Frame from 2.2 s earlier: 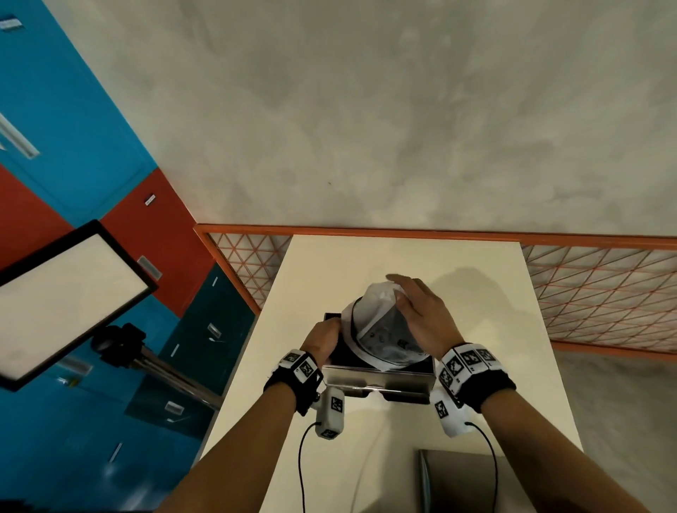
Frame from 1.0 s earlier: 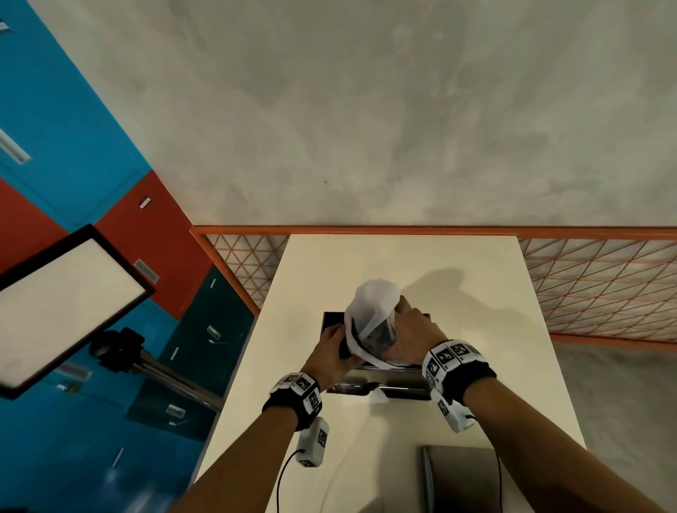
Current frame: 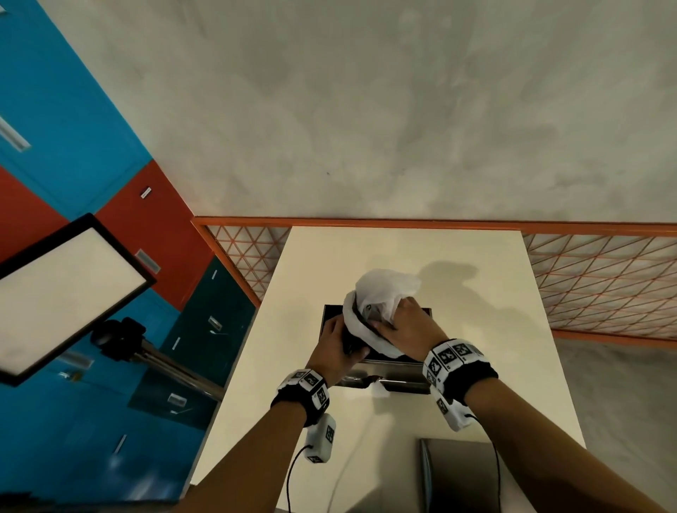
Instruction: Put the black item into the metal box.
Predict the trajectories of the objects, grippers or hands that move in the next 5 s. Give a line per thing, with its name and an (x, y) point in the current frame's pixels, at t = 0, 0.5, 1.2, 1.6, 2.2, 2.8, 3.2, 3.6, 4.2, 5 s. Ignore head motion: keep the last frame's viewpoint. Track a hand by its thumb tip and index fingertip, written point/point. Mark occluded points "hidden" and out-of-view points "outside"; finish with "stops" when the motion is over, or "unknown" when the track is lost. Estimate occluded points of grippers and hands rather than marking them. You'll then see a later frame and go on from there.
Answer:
white plastic bag: (379, 307) (381, 288) (397, 281) (378, 294) (406, 265) (336, 336) (289, 395) (272, 422) (273, 434) (241, 419)
large bundle of black straws: (365, 338) (372, 337) (382, 336) (383, 338) (388, 333) (406, 327) (406, 327) (406, 327) (406, 327) (383, 327)
left hand: (367, 347)/(354, 314) (370, 345)/(349, 312) (375, 353)/(346, 310) (377, 356)/(353, 311) (379, 357)/(344, 309) (321, 344)/(320, 321) (229, 413)/(235, 406) (218, 439)/(216, 429) (219, 448)/(214, 429) (325, 350)/(328, 324)
right hand: (370, 318)/(374, 311) (381, 288)/(392, 293) (396, 275)/(403, 290) (375, 296)/(369, 304) (405, 262)/(403, 271) (340, 301)/(334, 333) (304, 369)/(312, 386) (300, 407)/(314, 374) (295, 431)/(298, 418) (366, 333)/(359, 328)

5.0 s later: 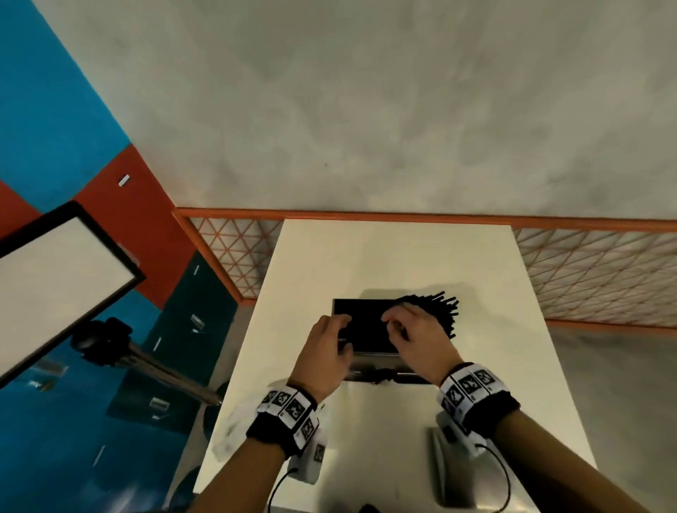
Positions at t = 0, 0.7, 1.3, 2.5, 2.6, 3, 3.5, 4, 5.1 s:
large bundle of black straws: (389, 320) (390, 326) (394, 321) (402, 324) (402, 325) (399, 324) (401, 322) (396, 319) (403, 325)
left hand: (346, 344)/(348, 318) (406, 352)/(372, 298) (403, 337)/(384, 310) (406, 359)/(381, 300) (407, 360)/(381, 301) (406, 361)/(380, 302) (411, 361)/(381, 302) (409, 352)/(381, 298) (399, 344)/(396, 300)
right hand: (391, 327)/(384, 322) (417, 305)/(418, 295) (422, 300)/(421, 294) (422, 348)/(433, 333) (420, 350)/(431, 331) (415, 348)/(421, 327) (404, 348)/(406, 326) (418, 327)/(412, 318) (444, 310)/(440, 310)

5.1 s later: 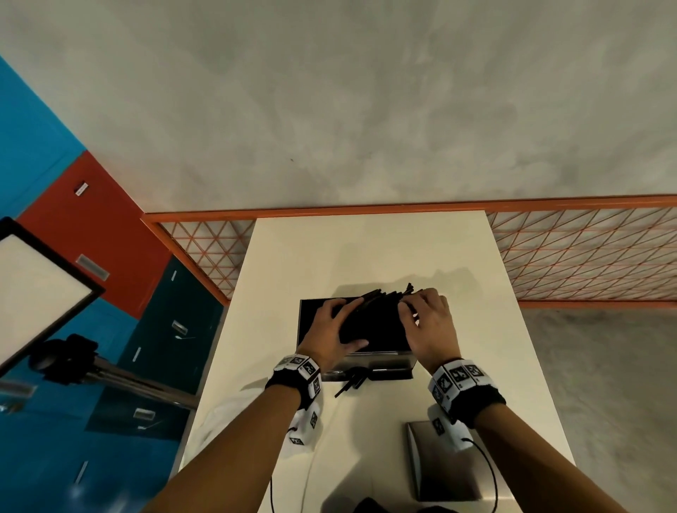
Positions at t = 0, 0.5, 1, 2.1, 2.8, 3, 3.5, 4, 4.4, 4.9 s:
left hand: (365, 342)/(359, 297) (376, 351)/(350, 294) (375, 351)/(348, 296) (374, 350)/(349, 297) (374, 350)/(346, 296) (374, 350)/(345, 295) (374, 349)/(349, 293) (372, 346)/(374, 290) (363, 341)/(355, 298) (370, 362)/(353, 297)
right hand: (404, 305)/(402, 305) (383, 305)/(399, 283) (383, 354)/(378, 316) (385, 358)/(373, 310) (382, 351)/(371, 313) (376, 348)/(366, 310) (391, 327)/(381, 307) (405, 323)/(399, 314) (413, 320)/(417, 307) (394, 303)/(403, 285)

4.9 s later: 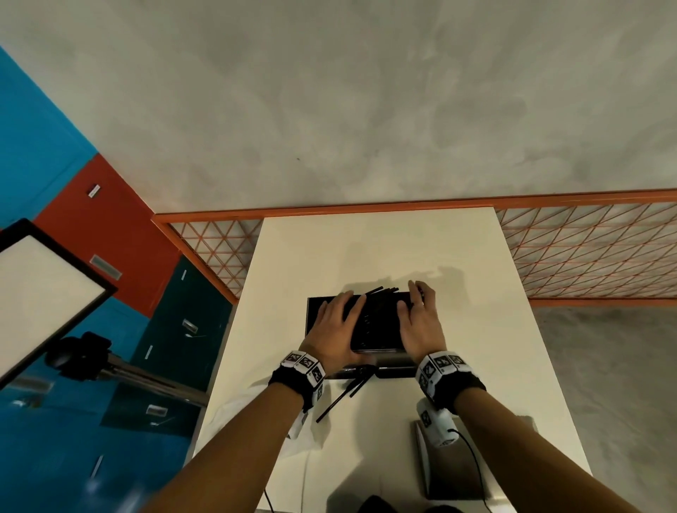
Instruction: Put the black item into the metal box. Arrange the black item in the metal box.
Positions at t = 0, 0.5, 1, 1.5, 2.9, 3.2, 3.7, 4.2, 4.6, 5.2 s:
large bundle of black straws: (379, 319) (381, 314) (388, 305) (385, 308) (388, 311) (386, 313) (387, 316) (382, 319) (374, 324) (372, 322)
small bunch of black straws: (345, 393) (345, 393) (345, 393) (331, 392) (370, 407) (376, 428) (391, 412) (411, 367) (409, 239) hidden
left hand: (378, 360)/(360, 295) (372, 355)/(361, 289) (370, 348)/(360, 286) (370, 351)/(358, 289) (370, 354)/(357, 291) (371, 356)/(357, 293) (370, 360)/(358, 296) (363, 307)/(359, 292) (339, 311)/(358, 283) (340, 328)/(356, 293)
right hand: (401, 301)/(410, 283) (399, 293)/(404, 278) (366, 393)/(368, 406) (352, 376)/(352, 376) (371, 435)/(374, 438) (388, 468)/(390, 470) (399, 435)/(399, 435) (420, 391)/(424, 396) (390, 271)/(385, 271) (355, 299)/(360, 294)

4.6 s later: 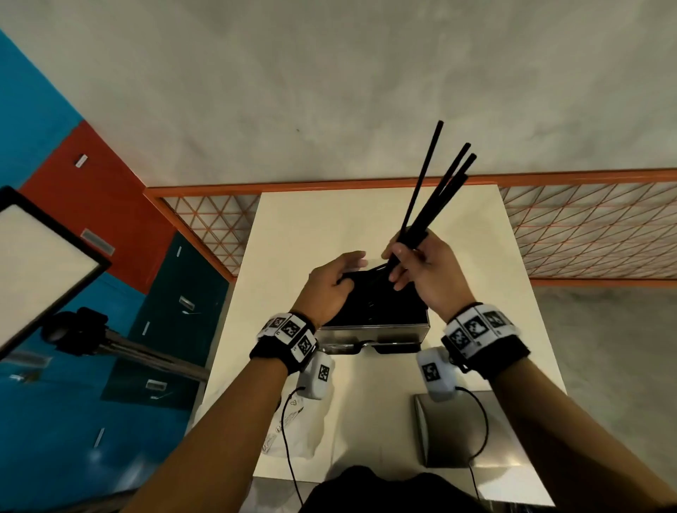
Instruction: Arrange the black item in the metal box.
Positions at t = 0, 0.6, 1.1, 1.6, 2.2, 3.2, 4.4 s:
large bundle of black straws: (379, 299) (377, 298) (386, 295) (383, 315) (378, 320) (380, 297) (382, 288)
left hand: (343, 286)/(363, 258) (343, 304)/(360, 269) (381, 324)/(358, 271) (382, 353)/(360, 291) (384, 356)/(361, 293) (383, 326)/(363, 273) (378, 322)/(371, 263)
right hand: (398, 246)/(393, 246) (360, 275)/(365, 269) (421, 260)/(428, 256) (416, 291)/(410, 291) (401, 302)/(400, 304) (395, 294)/(399, 291) (391, 294)/(390, 287)

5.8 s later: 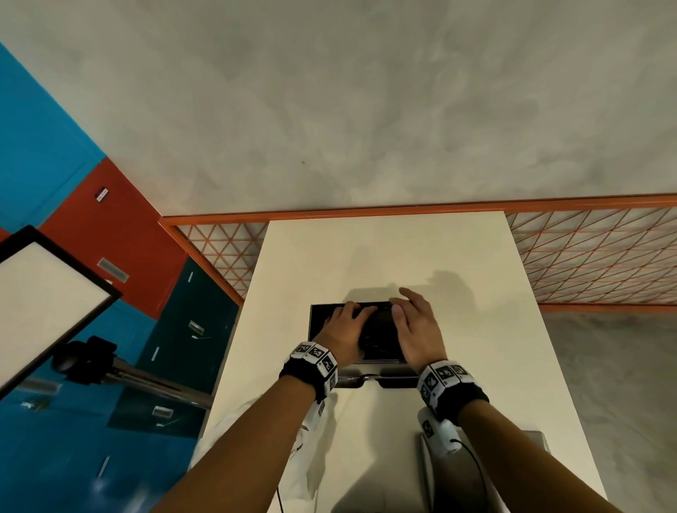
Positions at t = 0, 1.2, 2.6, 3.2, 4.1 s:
left hand: (361, 354)/(373, 306) (353, 353)/(352, 312) (371, 363)/(359, 305) (377, 358)/(357, 306) (375, 360)/(369, 302)
right hand: (397, 307)/(391, 299) (381, 319)/(402, 341) (374, 351)/(376, 327) (373, 364)/(368, 345) (387, 335)/(386, 338)

